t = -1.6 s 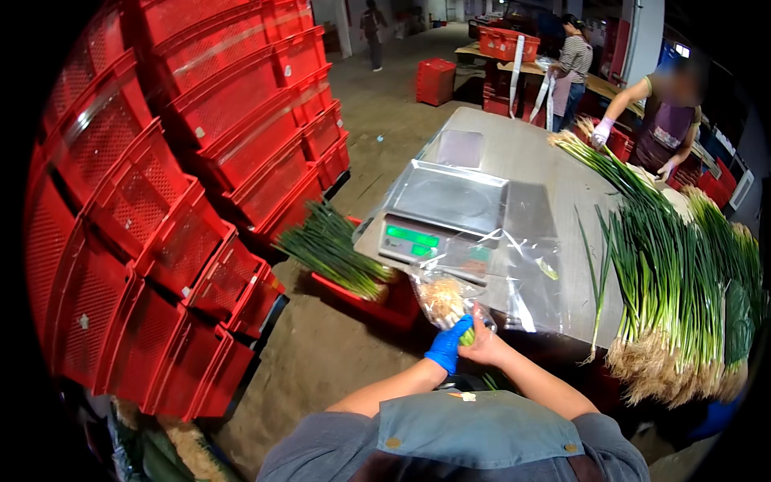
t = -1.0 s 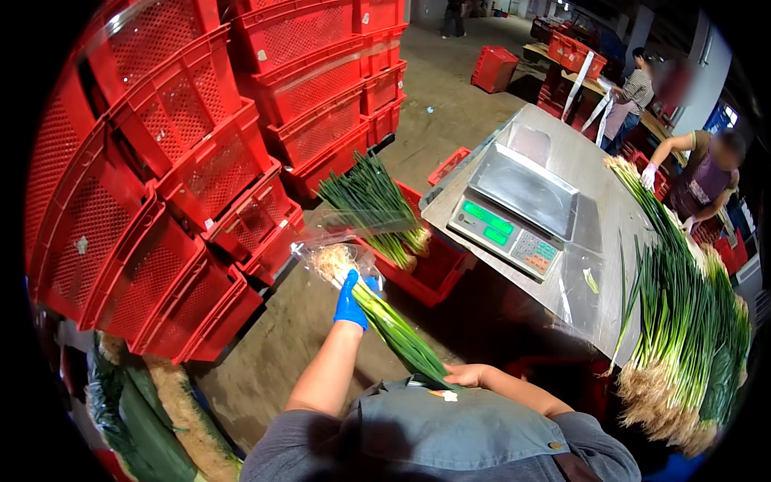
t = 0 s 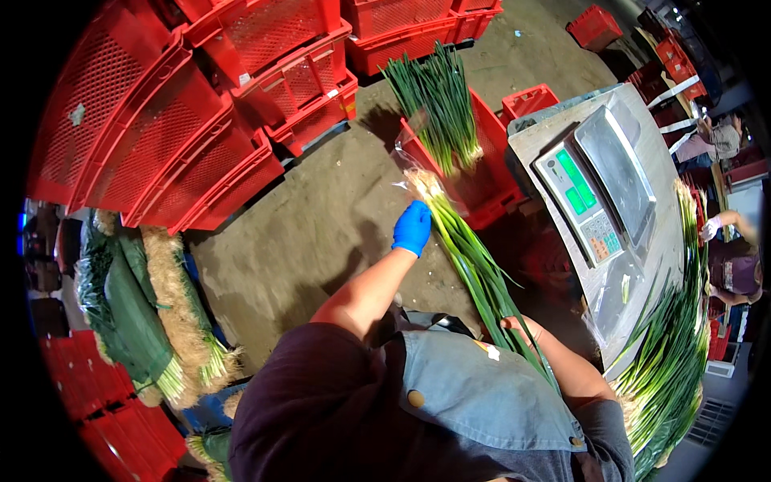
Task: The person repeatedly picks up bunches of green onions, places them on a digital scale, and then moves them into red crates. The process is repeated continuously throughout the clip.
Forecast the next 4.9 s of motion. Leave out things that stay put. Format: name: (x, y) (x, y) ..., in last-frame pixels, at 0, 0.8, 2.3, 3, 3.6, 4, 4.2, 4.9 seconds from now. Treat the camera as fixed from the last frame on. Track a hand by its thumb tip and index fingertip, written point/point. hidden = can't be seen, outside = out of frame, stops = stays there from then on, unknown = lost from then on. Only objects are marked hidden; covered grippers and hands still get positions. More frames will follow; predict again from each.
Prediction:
bunch of green onions: (470, 258) (462, 280) (501, 107) (488, 111) (452, 77) (460, 93) (460, 93) hidden
clear plastic bag: (422, 178) (422, 229) (469, 76) (485, 81) (482, 69) hidden hidden hidden
single green onion: (638, 328) (638, 328) (638, 328) (638, 328) (638, 328) (638, 328) (638, 328) (616, 310)
left hand: (427, 213)/(423, 210) (423, 253)/(420, 255) (464, 64)/(461, 69) (471, 84)/(468, 84) (397, 124)/(396, 122) (371, 138)/(370, 137) (407, 172)/(403, 173) (619, 331)/(615, 338)
right hand: (506, 322)/(484, 323) (480, 310)/(466, 294) (510, 62)/(491, 69) (513, 98)/(512, 91) (473, 84)/(479, 73) (600, 170)/(599, 160) (618, 316)/(624, 321) (602, 356)/(602, 355)

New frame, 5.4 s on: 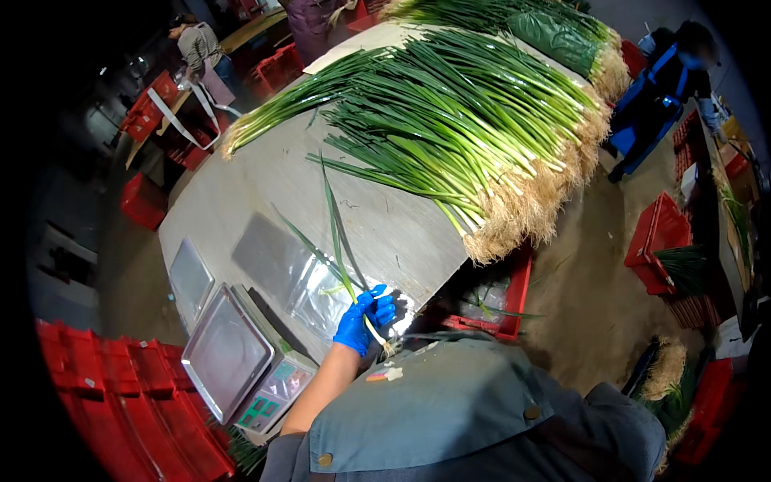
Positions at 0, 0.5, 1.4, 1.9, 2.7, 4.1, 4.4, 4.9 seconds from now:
single green onion: (346, 280) (354, 272) (344, 282) (393, 226) hidden hidden hidden hidden
bunch of green onions: hidden hidden hidden (433, 173) (371, 232) (384, 232) (384, 241) (391, 250)
left hand: (372, 296)/(382, 289) (377, 281)/(389, 274) (374, 294)/(381, 285) (414, 233)/(421, 223) (411, 251)/(415, 258) (407, 259)/(410, 256) (397, 268)/(407, 269) (412, 289)/(420, 283)
right hand: (574, 391)/(574, 393) (592, 356)/(591, 360) (527, 150)/(527, 136) (444, 218)/(441, 204) (467, 199)/(460, 189) (399, 247)/(406, 248) (411, 250)/(410, 248) (435, 285)/(423, 286)

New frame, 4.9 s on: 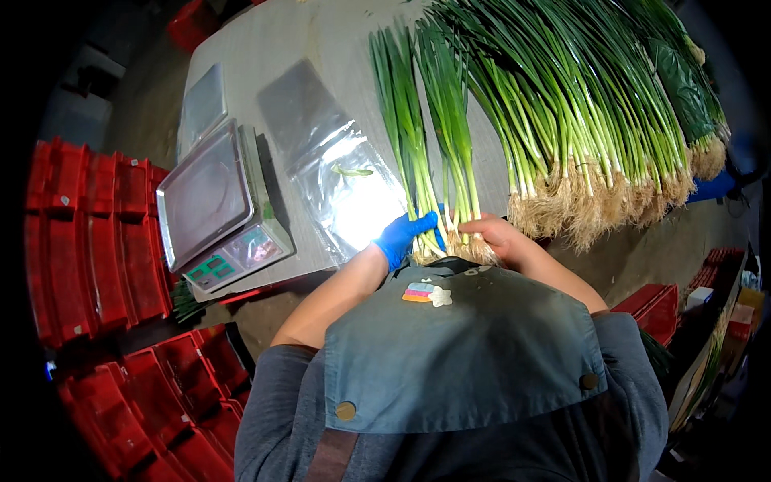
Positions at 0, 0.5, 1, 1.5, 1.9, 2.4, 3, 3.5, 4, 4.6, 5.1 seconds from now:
bunch of green onions: (434, 163) (432, 144) (426, 150) (428, 147) (438, 146) (447, 141) (458, 131) (335, 87) (145, 136) (197, 188) (227, 189)
left hand: (435, 216)/(444, 213) (458, 199)/(455, 203) (448, 201)/(452, 203) (450, 201)/(453, 204) (451, 200)/(453, 206) (469, 194)/(459, 190) (492, 188)/(483, 195) (335, 143)/(348, 118) (81, 241)/(81, 212) (176, 207)/(189, 189) (227, 183)/(247, 168)
right hand: (458, 224)/(445, 217) (439, 229)/(450, 206) (510, 188)/(518, 163) (497, 189)/(511, 173) (464, 213)/(463, 211) (472, 192)/(462, 190) (484, 212)/(477, 219) (394, 237)/(386, 186) (135, 280)/(139, 220) (213, 217)/(204, 200) (259, 189)/(235, 149)

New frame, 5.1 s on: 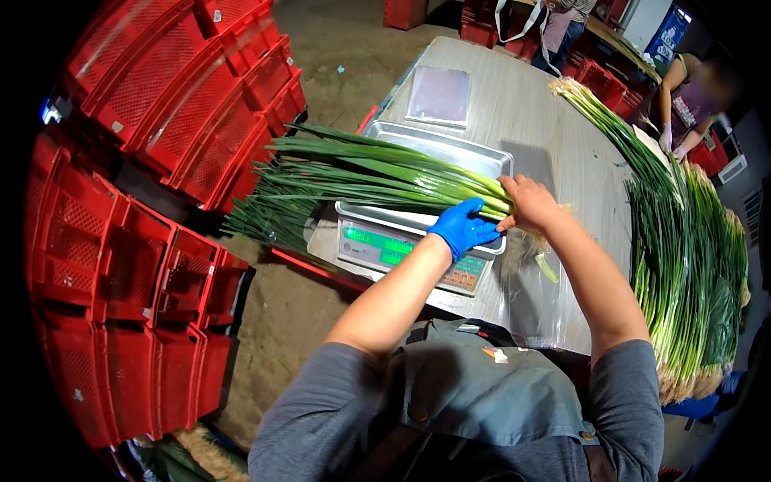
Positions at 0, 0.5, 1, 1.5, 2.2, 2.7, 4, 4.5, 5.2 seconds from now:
bunch of green onions: (416, 183) (423, 179) (433, 186) stops
single green onion: hidden hidden hidden hidden (465, 175) (472, 151) (583, 154) hidden hidden
left hand: (479, 201)/(495, 204) (443, 238)/(462, 234) (421, 282)/(435, 282) (451, 281)/(462, 276) (477, 180)/(474, 175) (479, 156)/(480, 155) (499, 157)/(522, 126) (459, 218)/(469, 164) (462, 158)/(457, 118)
right hand: (502, 231)/(503, 182) (510, 228)/(506, 172) (548, 243)/(560, 221) (587, 297)/(597, 286) (569, 291)/(576, 280) (572, 305)/(578, 294) (592, 235)/(595, 221) (514, 227)/(517, 216) (691, 330)/(693, 325)

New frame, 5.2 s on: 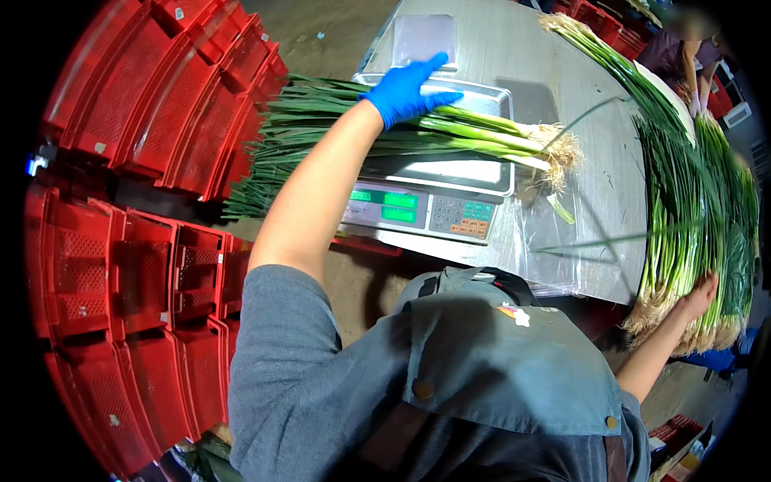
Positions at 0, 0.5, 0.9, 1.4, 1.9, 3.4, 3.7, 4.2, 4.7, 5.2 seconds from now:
thin green onion: hidden (682, 251) (654, 182) (656, 196) (626, 231) (610, 474) outside hidden hidden hidden
left hand: (454, 97)/(442, 56) (454, 52)/(438, 28) (470, 124)/(470, 87) (575, 208)/(586, 192) (631, 241)/(634, 218) (557, 364)/(547, 358) (575, 354)/(570, 343) (599, 402)/(593, 393) (564, 424)/(560, 416) (422, 410)/(416, 407)
right hand: (713, 278)/(714, 272) (688, 276)/(689, 272) (676, 242)/(677, 236) (663, 259)/(666, 256) (613, 320)/(614, 309) (587, 477)/(589, 469) outside outside (592, 453)/(590, 452) (569, 408)/(571, 395)

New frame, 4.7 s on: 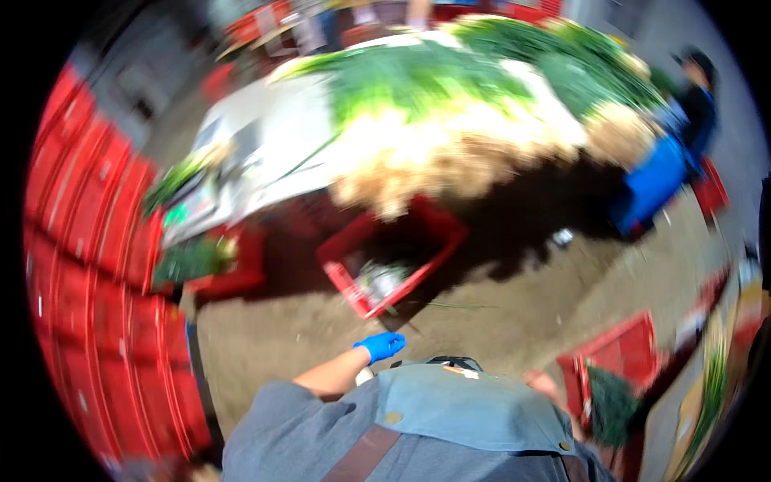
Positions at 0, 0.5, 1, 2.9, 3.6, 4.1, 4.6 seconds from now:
bunch of green onions: (187, 176) (187, 176) (187, 176) (162, 116) (221, 161) (290, 293) (270, 231)
left hand: (401, 345)/(402, 341) (257, 365)/(260, 368) (210, 261)/(213, 256) (180, 117)/(175, 105) (282, 182)/(288, 175) (291, 209)/(301, 206) (255, 203)/(253, 203)
right hand: (529, 381)/(526, 382) (355, 310)/(360, 299) (253, 232)/(252, 227) (169, 107)/(177, 99) (253, 185)/(267, 177) (285, 308)/(294, 303) (274, 251)/(280, 246)

